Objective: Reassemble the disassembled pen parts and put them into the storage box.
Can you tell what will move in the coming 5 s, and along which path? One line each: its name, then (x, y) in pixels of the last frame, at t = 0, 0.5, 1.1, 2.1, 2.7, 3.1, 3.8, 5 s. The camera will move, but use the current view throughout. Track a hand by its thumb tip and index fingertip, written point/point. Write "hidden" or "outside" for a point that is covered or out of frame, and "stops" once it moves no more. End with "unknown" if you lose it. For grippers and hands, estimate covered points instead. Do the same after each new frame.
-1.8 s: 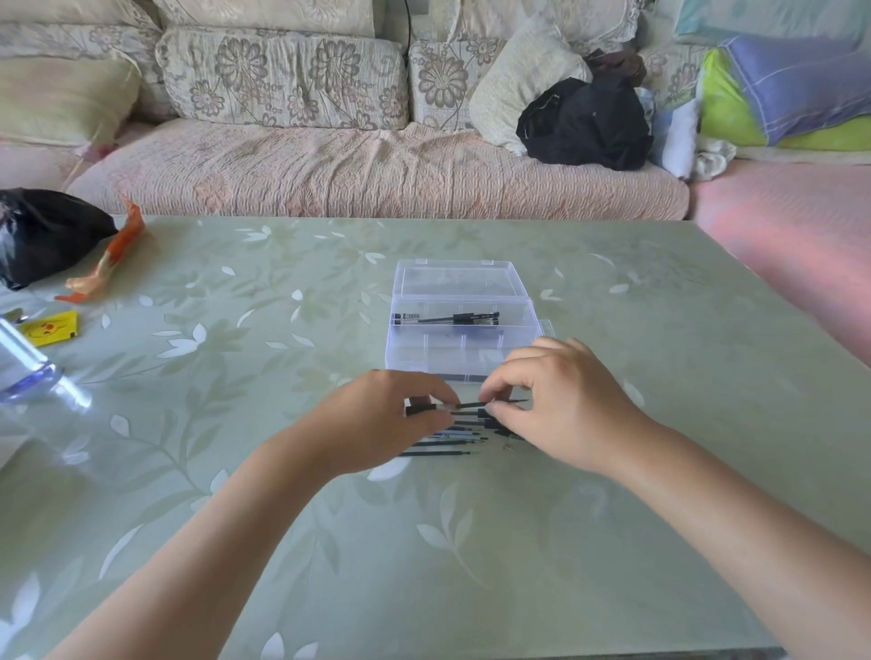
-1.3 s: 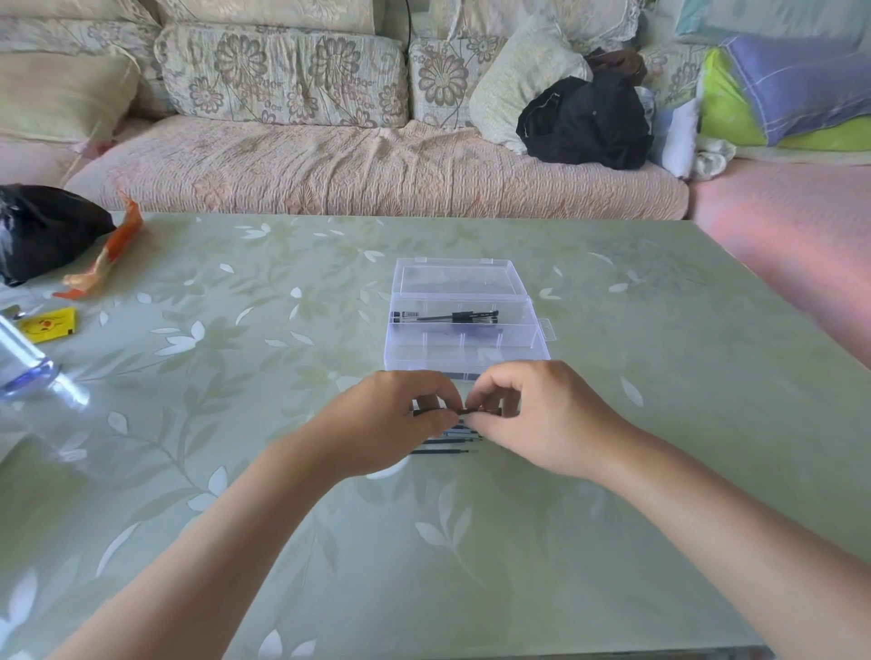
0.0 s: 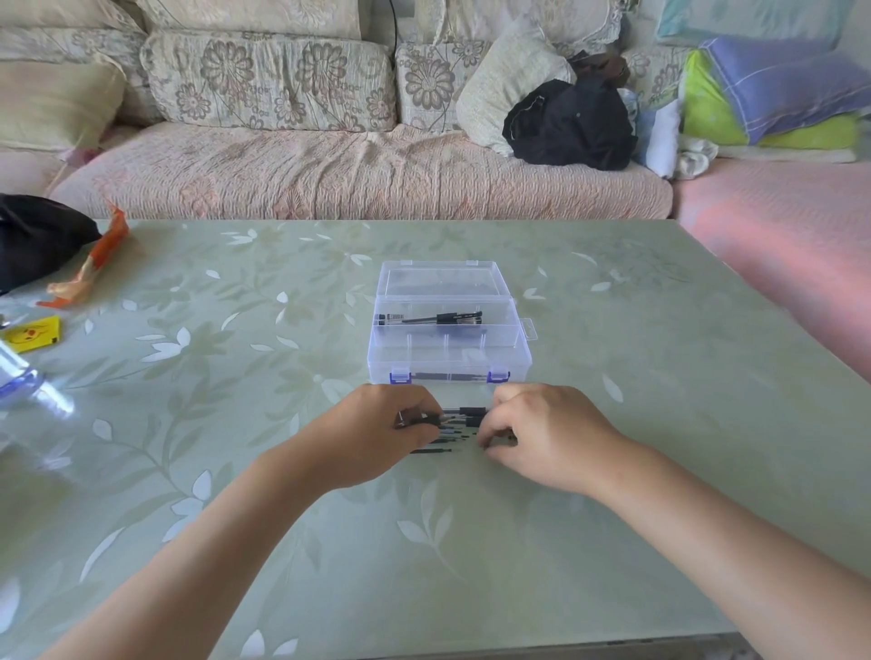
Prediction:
clear gel pen with black grip: (415, 419) (410, 416) (411, 417) (416, 416) (417, 417) (421, 410) (433, 400) (431, 405)
left hand: (434, 425)/(441, 426) (433, 423)/(441, 421) (436, 423)/(447, 422) (440, 421)/(444, 425) (442, 425)/(448, 424) (444, 417)/(446, 418) (451, 404)/(457, 400) (428, 404)/(440, 402)
right hand: (489, 440)/(474, 440) (472, 412)/(473, 409) (460, 417)/(463, 413) (457, 421)/(468, 423) (453, 429)/(462, 422) (457, 419)/(465, 417) (470, 402)/(471, 408) (502, 407)/(499, 406)

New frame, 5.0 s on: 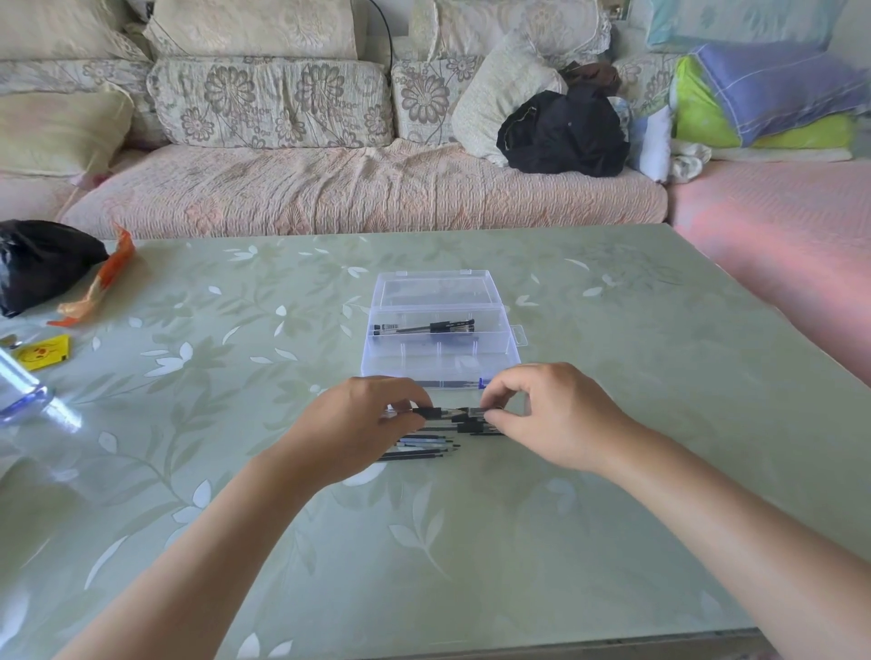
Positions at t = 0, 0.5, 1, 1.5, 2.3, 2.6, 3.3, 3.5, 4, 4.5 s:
clear gel pen with black grip: (422, 412) (426, 416) (432, 415) (456, 355) (426, 328) stops
clear gel pen with black grip: hidden hidden hidden (447, 418) (447, 418) (447, 418) (447, 418) (447, 417) (431, 393) (422, 407)
clear pen cap with black clip: hidden hidden hidden (489, 419) (489, 419) (489, 419) (478, 407) (475, 403) (466, 393) (440, 404)
left hand: (418, 411)/(429, 408) (425, 422)/(433, 420) (425, 413)/(436, 420) (401, 384)/(399, 335) (391, 394)/(395, 365) (398, 384)/(411, 351) (418, 415)/(430, 401) (420, 416)/(432, 402) (409, 391)/(426, 389) (423, 409)/(421, 411)
right hand: (490, 412)/(487, 412) (471, 416)/(461, 413) (464, 415)/(455, 425) (489, 356)/(481, 362) (460, 316)/(450, 314) (452, 332)/(439, 334) (477, 407)/(476, 409) (476, 403)/(471, 403) (451, 390)/(448, 388) (443, 403)/(448, 412)

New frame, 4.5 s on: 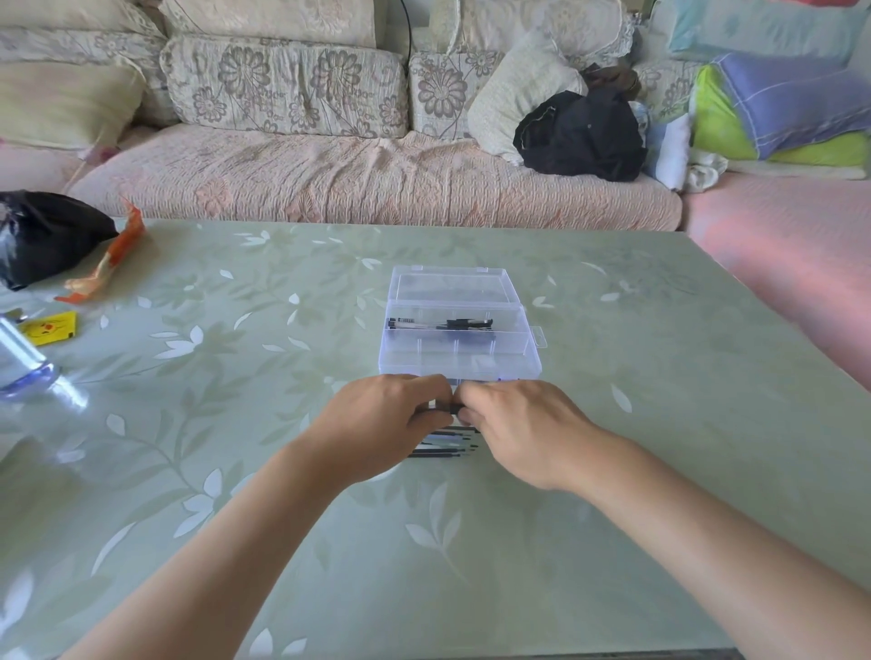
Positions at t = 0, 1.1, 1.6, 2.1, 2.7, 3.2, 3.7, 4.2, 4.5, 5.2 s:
clear gel pen with black grip: (442, 404) (419, 408) (433, 414) (439, 408) (437, 411) (398, 403) (393, 382) (393, 415) (402, 435) (395, 415)
clear pen cap with black clip: (463, 403) (506, 455) stops
thin black ink refill: hidden hidden hidden hidden hidden (460, 402) (456, 410) (459, 425) (468, 429) (435, 466)
small silver pen tip cone: hidden (458, 409) (473, 418) (474, 412) (476, 413) (488, 401) hidden hidden hidden hidden
left hand: (444, 407)/(442, 409) (422, 404)/(420, 406) (436, 408)/(435, 410) (446, 398)/(446, 405) (447, 403)/(443, 409) (415, 408)/(410, 408) (415, 388)/(420, 378) (411, 421)/(414, 414) (416, 454)/(414, 441) (409, 434)/(400, 428)
right hand: (466, 402)/(469, 412) (508, 450)/(490, 437) (502, 414)/(489, 397) (477, 409)/(472, 421) (471, 419)/(484, 410) (489, 399)/(489, 406) (493, 406)/(492, 414) (499, 414)/(498, 416) (504, 432)/(504, 427) (493, 443)/(492, 433)

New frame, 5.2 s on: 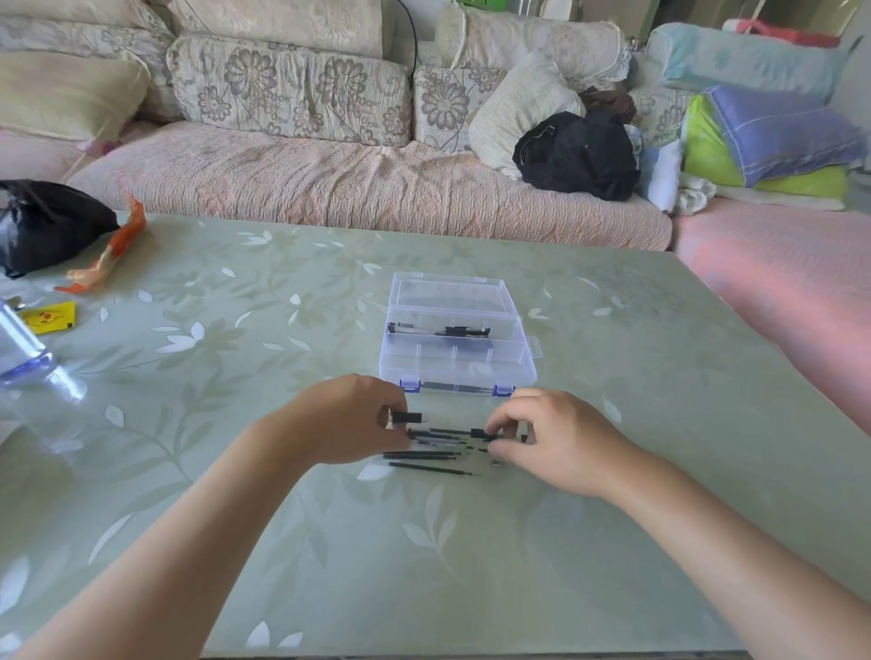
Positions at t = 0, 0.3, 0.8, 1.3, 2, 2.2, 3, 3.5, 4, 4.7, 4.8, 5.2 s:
clear gel pen with black grip: (395, 416) (388, 402) (385, 387) (386, 391) (383, 377) (390, 387) (403, 394) (405, 407) (412, 413) (412, 368) (414, 368) (422, 403)
thin black ink refill: hidden hidden (456, 380) (457, 378) (456, 369) (479, 397) (482, 400) (467, 410) (464, 413) (427, 356) (429, 356) (449, 396)
left hand: (409, 435)/(400, 429) (403, 406)/(395, 406) (391, 385)/(391, 381) (393, 390)/(394, 385) (393, 376)/(402, 385) (402, 385)/(425, 384) (404, 392)/(432, 403) (423, 409)/(444, 413) (432, 416)/(453, 417) (414, 371)/(434, 380) (416, 373)/(435, 380) (433, 404)/(444, 413)
right hand: (490, 446)/(489, 437) (472, 356)/(469, 360) (449, 380)/(450, 376) (453, 376)/(451, 376) (472, 375)/(457, 375) (486, 397)/(471, 400) (487, 398)/(471, 401) (468, 417)/(462, 399) (475, 416)/(479, 409) (500, 447)/(493, 442) (501, 453)/(494, 449) (495, 450)/(488, 450)

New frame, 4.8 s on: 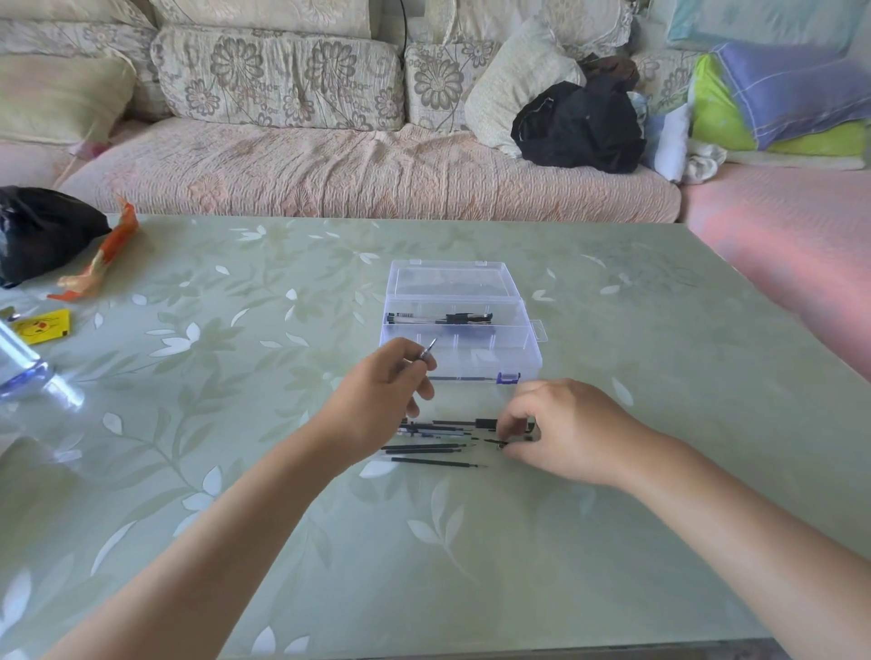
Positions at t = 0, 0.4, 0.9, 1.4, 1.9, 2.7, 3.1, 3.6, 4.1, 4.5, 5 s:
clear gel pen with black grip: (412, 361) (422, 396) (424, 406) (426, 408) (427, 409) (428, 401) (427, 399) (422, 395) (418, 396) (413, 393) (419, 398)
thin black ink refill: (427, 347) (450, 388) (458, 406) hidden hidden hidden hidden hidden hidden hidden hidden
small silver pen tip cone: hidden (496, 442) (484, 402) (470, 406) (465, 405) (466, 396) (467, 395) (470, 392) (463, 394) (482, 383) (471, 396)
left hand: (415, 366)/(434, 372) (434, 397)/(445, 406) (441, 409)/(453, 414) (444, 410)/(458, 415) (441, 411)/(449, 422) (445, 398)/(454, 413) (445, 398)/(456, 404) (453, 393)/(460, 394) (447, 389)/(450, 401) (441, 384)/(444, 392) (448, 392)/(453, 398)
right hand: (507, 444)/(499, 440) (501, 441)/(493, 441) (488, 406)/(485, 402) (476, 411)/(473, 406) (472, 403)/(468, 403) (466, 399)/(469, 392) (469, 400)/(470, 390) (468, 401)/(472, 386) (465, 397)/(460, 391) (481, 393)/(479, 378) (468, 402)/(471, 392)

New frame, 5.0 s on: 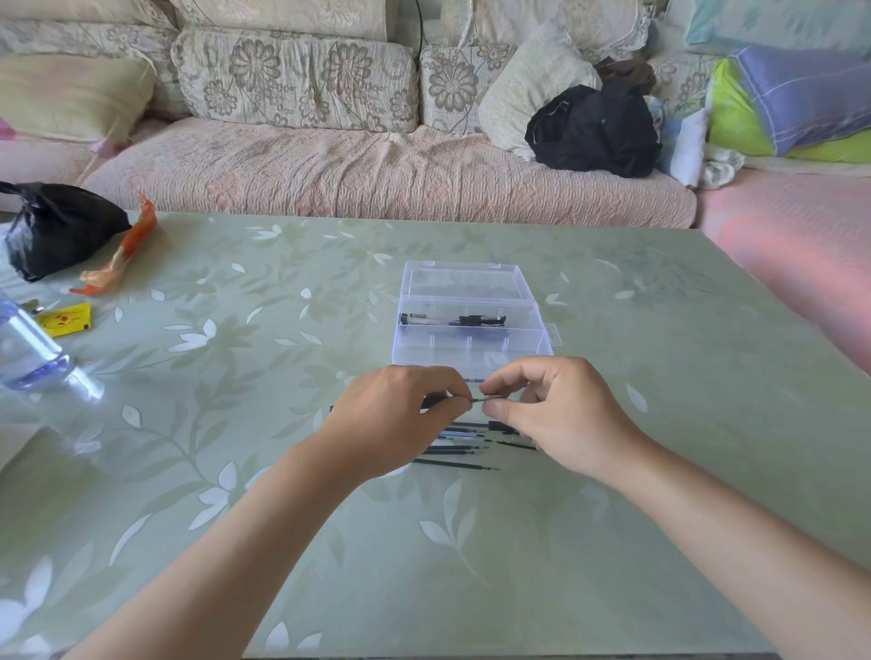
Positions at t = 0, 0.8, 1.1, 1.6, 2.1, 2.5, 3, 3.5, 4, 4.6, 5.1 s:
clear gel pen with black grip: (434, 399) (445, 413) (443, 414) (443, 412) (450, 421) (441, 409) (452, 422) (450, 416) (451, 419) (459, 418) (465, 423)
clear pen cap with black clip: (517, 444) (517, 444) (517, 444) (517, 444) (517, 444) (517, 444) (517, 444) (521, 446) (551, 413) (526, 423) (530, 423)
small silver pen tip cone: (486, 399) (472, 408) (471, 417) (478, 416) (477, 424) (478, 414) (489, 429) (489, 422) (491, 424) hidden hidden
left hand: (463, 394)/(468, 400) (448, 423)/(465, 429) (455, 420)/(463, 426) (457, 411)/(469, 429) (458, 418)/(464, 440) (455, 405)/(464, 412) (468, 430)/(478, 427) (465, 425)/(471, 422) (469, 425)/(470, 417) (480, 426)/(483, 420) (474, 421)/(465, 442)
right hand: (483, 404)/(487, 394) (474, 412)/(472, 410) (471, 416)/(480, 418) (477, 419)/(486, 420) (479, 420)/(484, 436) (547, 399)/(534, 409) (526, 440)/(519, 432) (518, 444)/(510, 430) (522, 433)/(522, 418) (498, 436)/(495, 422) (498, 432)/(503, 438)

